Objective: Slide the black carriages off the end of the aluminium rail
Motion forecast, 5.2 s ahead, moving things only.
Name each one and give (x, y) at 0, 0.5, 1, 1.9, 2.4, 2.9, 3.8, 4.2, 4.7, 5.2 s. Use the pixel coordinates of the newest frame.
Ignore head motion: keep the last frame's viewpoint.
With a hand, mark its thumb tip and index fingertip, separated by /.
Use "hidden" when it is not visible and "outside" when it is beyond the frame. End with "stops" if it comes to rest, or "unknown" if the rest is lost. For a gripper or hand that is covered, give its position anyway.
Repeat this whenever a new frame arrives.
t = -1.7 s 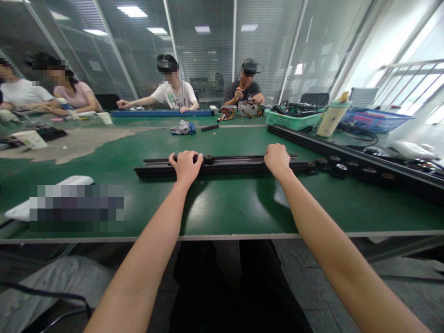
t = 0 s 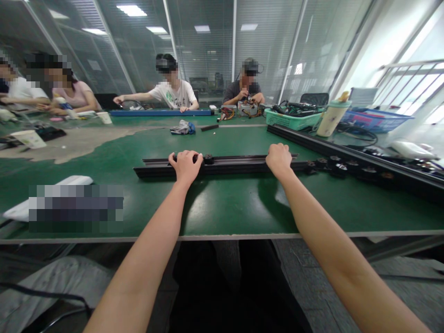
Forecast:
right hand: (275, 153)/(269, 153) (274, 155)/(270, 153) (275, 155)/(271, 153) (277, 154)/(274, 152) (278, 153)/(276, 150) (278, 154)/(276, 151) (280, 154)/(279, 151) stops

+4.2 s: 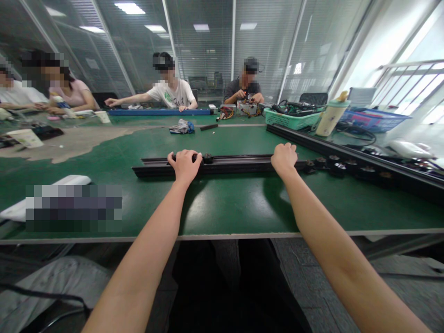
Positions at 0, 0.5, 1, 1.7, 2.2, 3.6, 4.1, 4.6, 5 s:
black wheeled carriage: (285, 158) (286, 159) (287, 159) (288, 159) (291, 159) (295, 159) (298, 159) (301, 159) (304, 158)
right hand: (280, 153)/(279, 150) (282, 152)/(281, 150) (282, 152)/(281, 150) (285, 152)/(283, 150) (287, 152)/(286, 150) (291, 152)/(290, 150) (293, 151)/(292, 150) (296, 153)/(296, 150) (298, 154)/(297, 150)

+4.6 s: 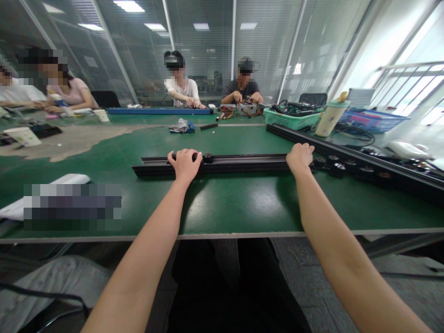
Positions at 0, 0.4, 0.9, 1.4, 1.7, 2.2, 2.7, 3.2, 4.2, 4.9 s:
black wheeled carriage: (301, 158) (304, 158) (315, 159) (334, 176) stops
black wheeled carriage: (207, 157) (207, 157) (207, 157) (207, 157) (207, 158) (208, 159) (211, 159) (213, 159) stops
right hand: (297, 153)/(296, 150) (298, 153)/(298, 150) (306, 154)/(308, 151) (281, 144)/(280, 138) (212, 161)/(207, 157) (203, 156)/(200, 159) (207, 157)/(201, 160) (209, 157)/(203, 160) (213, 159)/(206, 160) (212, 157)/(208, 159)

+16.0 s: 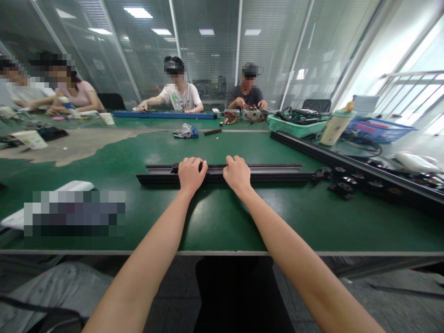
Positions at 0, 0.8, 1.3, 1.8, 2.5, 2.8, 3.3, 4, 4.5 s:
black wheeled carriage: (234, 168) (236, 169) (237, 169) (238, 169) (241, 169) stops
right hand: (230, 166)/(226, 165) (231, 166)/(227, 167) (232, 166)/(229, 166) (235, 166)/(230, 166) (237, 166)/(232, 167) (238, 165)/(234, 167) (239, 165)/(234, 167) (240, 165)/(235, 167) (242, 166)/(237, 162)

